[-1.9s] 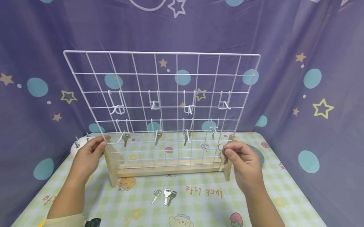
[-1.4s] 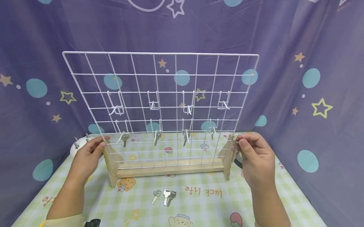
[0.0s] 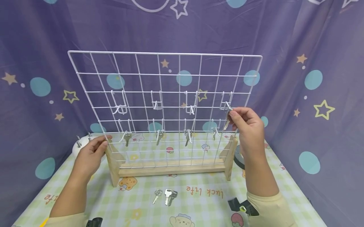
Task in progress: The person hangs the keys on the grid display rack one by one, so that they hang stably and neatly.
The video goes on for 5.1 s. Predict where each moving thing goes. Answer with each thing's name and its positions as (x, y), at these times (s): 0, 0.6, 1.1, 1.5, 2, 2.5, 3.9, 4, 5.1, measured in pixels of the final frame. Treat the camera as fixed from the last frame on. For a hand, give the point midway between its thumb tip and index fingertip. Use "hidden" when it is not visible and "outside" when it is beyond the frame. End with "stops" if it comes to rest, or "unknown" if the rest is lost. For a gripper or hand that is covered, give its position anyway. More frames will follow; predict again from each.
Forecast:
silver key with ring: (228, 119) (226, 114) (224, 114) (224, 115) (225, 114) (226, 110) stops
right hand: (227, 112) (225, 109) (224, 109) (224, 111) (226, 112) (231, 129) (169, 183) (168, 185) (171, 199)

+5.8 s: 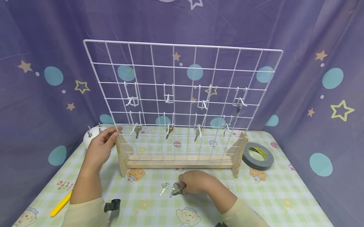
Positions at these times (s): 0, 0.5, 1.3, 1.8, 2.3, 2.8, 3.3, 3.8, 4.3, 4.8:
long silver key with ring: (179, 191) (180, 190) (179, 179) (186, 174) (194, 163) (208, 135) (211, 121) (208, 119) (203, 114) (202, 112)
right hand: (179, 192) (179, 186) (173, 172) (179, 164) (193, 154) (205, 128) (207, 111) (203, 110) (200, 107) (200, 106)

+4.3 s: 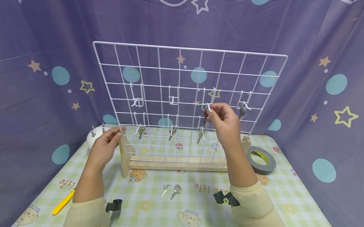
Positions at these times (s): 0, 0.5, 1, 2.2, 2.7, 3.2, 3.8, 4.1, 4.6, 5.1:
right hand: (204, 109) (204, 108) (204, 109) (174, 162) (170, 176) (171, 184) (172, 188) (174, 190) (175, 190) (175, 184)

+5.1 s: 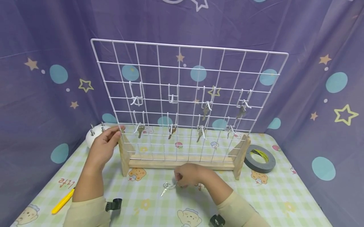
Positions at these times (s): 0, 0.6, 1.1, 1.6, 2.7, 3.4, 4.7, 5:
square-headed silver key with ring: (173, 186) (174, 185) (174, 185) (169, 177) (177, 148) (175, 115) (173, 109) (172, 108)
right hand: (174, 183) (172, 183) (172, 182) (166, 174) (166, 139) (169, 106) stops

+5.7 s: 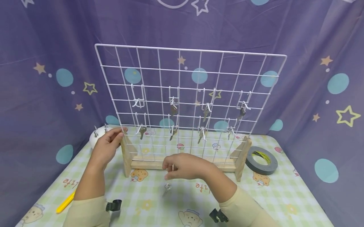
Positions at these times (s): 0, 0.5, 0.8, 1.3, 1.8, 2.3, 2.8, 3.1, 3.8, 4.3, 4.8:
small silver key with ring: (167, 190) (167, 189) (166, 189) (166, 192) (169, 189) (164, 184) (167, 180) (157, 178) (146, 155) (140, 128) (135, 114)
right hand: (160, 175) (163, 188) (163, 189) (163, 186) (165, 185) (161, 181) (157, 173) (150, 169) (138, 145) (135, 115) (131, 104)

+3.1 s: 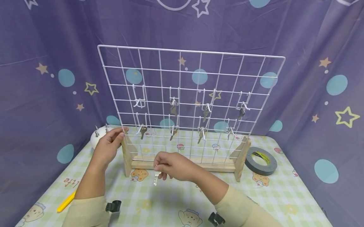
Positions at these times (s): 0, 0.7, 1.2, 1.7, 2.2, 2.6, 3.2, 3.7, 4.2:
small silver key with ring: (157, 177) (146, 154) (141, 128) (136, 114) (137, 111) (139, 109) stops
right hand: (151, 169) (139, 144) (136, 115) (132, 104) (135, 104) (136, 101) (136, 102) (148, 144) (179, 175)

